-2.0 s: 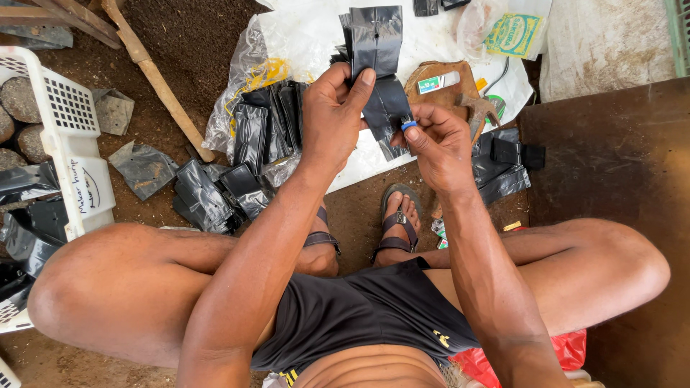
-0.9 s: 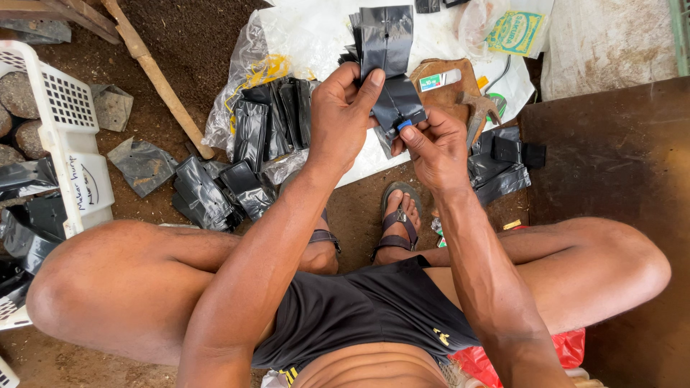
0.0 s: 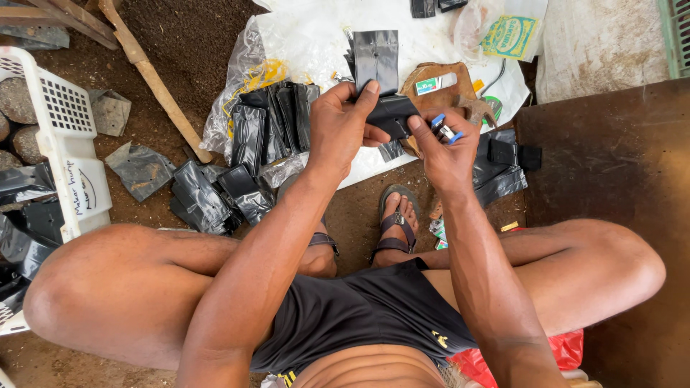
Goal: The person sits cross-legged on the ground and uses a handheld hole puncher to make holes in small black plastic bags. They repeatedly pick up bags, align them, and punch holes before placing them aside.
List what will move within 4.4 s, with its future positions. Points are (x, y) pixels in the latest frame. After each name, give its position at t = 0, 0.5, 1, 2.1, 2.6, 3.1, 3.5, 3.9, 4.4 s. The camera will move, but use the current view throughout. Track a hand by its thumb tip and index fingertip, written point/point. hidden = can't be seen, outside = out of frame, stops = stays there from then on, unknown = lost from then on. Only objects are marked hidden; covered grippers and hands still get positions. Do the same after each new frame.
stack of black plastic bags: (381, 88) (379, 85) (363, 71) (373, 75) (375, 76) (375, 80) (379, 88) (380, 90) (372, 82)
small blue and metal stapler: (445, 130) (447, 130) (404, 131) (401, 136) (396, 135) (436, 134) (448, 126) (443, 133) (429, 128)
left hand: (372, 86)/(377, 105) (372, 82)/(377, 90) (356, 69)/(358, 83) (366, 75)/(369, 89) (368, 75)/(371, 90) (368, 82)/(374, 91) (374, 88)/(382, 98) (373, 86)/(375, 105) (363, 79)/(367, 89)
right hand: (412, 120)/(415, 122) (412, 126)/(415, 130) (405, 137)/(399, 120) (402, 143)/(397, 127) (399, 144)/(394, 130) (405, 132)/(406, 124) (408, 125)/(418, 111) (414, 118)/(420, 119) (418, 134)/(408, 119)

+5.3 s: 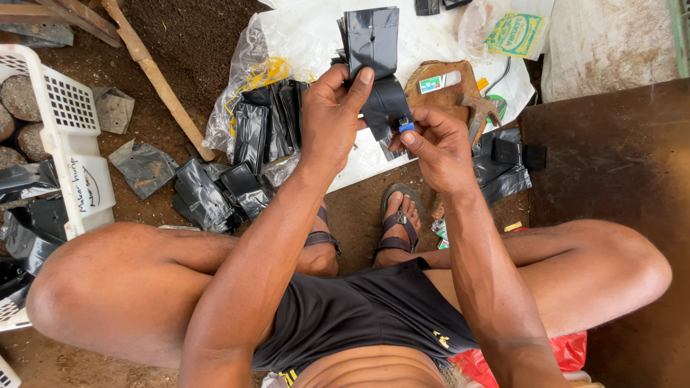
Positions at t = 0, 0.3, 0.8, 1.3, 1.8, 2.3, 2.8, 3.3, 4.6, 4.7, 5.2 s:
stack of black plastic bags: (376, 74) (380, 75) (380, 74) (385, 77) (384, 85) (381, 89) (386, 93) (364, 68) (382, 75) stops
small blue and metal stapler: (405, 126) (409, 125) (398, 135) (403, 128) (452, 133) (443, 131) (451, 128) (412, 132) (400, 138) stops
left hand: (369, 72)/(371, 85) (369, 75)/(374, 89) (369, 74)/(374, 88) (375, 74)/(378, 89) (393, 111)/(386, 96) (373, 86)/(378, 103) (377, 86)/(370, 107) (357, 66)/(359, 83) (372, 74)/(373, 90) stops
right hand: (403, 135)/(399, 116) (406, 130)/(405, 117) (399, 146)/(393, 127) (399, 136)/(396, 127) (418, 130)/(419, 113) (413, 118)/(417, 121) (421, 118)/(425, 125) (408, 136)/(401, 111) (401, 146)/(396, 125) (400, 146)/(395, 126) (398, 141)/(396, 125)

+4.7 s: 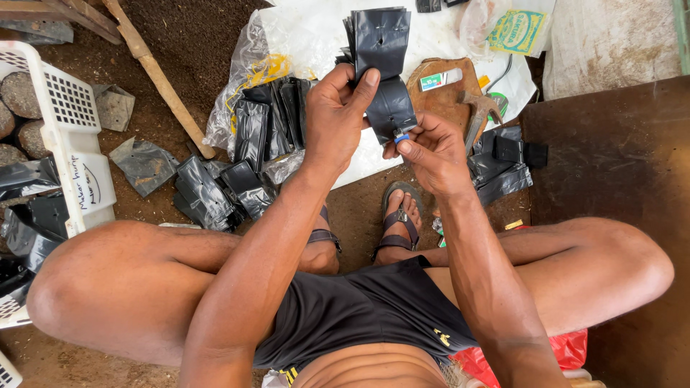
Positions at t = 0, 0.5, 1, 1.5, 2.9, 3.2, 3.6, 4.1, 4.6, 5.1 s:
small blue and metal stapler: (400, 137) (400, 133) (444, 133) (443, 127) (408, 128) (408, 127) (400, 138) (400, 135) (400, 134) (443, 136)
left hand: (374, 73)/(375, 89) (376, 74)/(378, 90) (376, 83)/(382, 81) (375, 85)/(377, 104) (372, 75)/(372, 87) (373, 78)/(375, 87) (370, 76)/(372, 86) (375, 79)/(380, 85) (376, 80)/(380, 87) (378, 97)/(381, 93)
right hand: (402, 145)/(397, 125) (399, 140)/(397, 124) (411, 127)/(414, 120) (405, 121)/(416, 119) (404, 138)/(402, 116) (404, 137)/(403, 117) (399, 148)/(395, 127) (398, 146)/(395, 125) (399, 142)/(398, 126) (412, 129)/(414, 123)

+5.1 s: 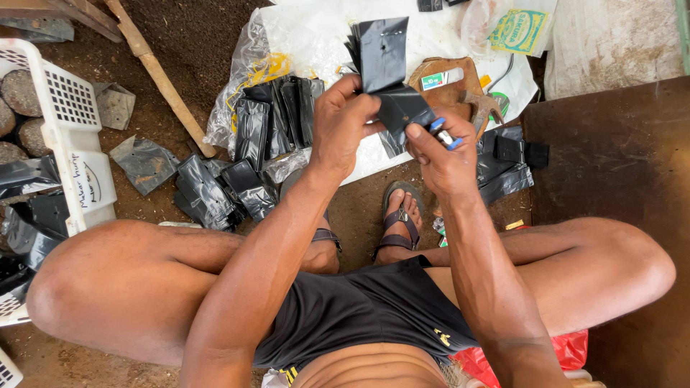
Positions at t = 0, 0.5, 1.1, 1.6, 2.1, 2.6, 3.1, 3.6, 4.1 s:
stack of black plastic bags: (386, 83) (383, 87) (375, 86) (378, 93) (383, 95) (379, 90) (374, 76) (376, 73) (383, 75)
small blue and metal stapler: (444, 135) (448, 126) (432, 126) (434, 124) (448, 123) (444, 131) (434, 134) (414, 138) (420, 136)
left hand: (379, 95)/(382, 91) (377, 85)/(378, 103) (369, 86)/(372, 106) (370, 87)/(375, 106) (372, 88)/(378, 103) (372, 86)/(378, 98) (394, 112)/(380, 77) (395, 113)/(378, 73) (405, 118)/(385, 78)
right hand: (413, 127)/(415, 121) (411, 117)/(422, 115) (399, 129)/(411, 126) (409, 125)/(415, 115) (417, 124)/(422, 118) (405, 144)/(416, 119) (432, 140)/(421, 114) (415, 144)/(409, 122) (422, 138)/(415, 122)

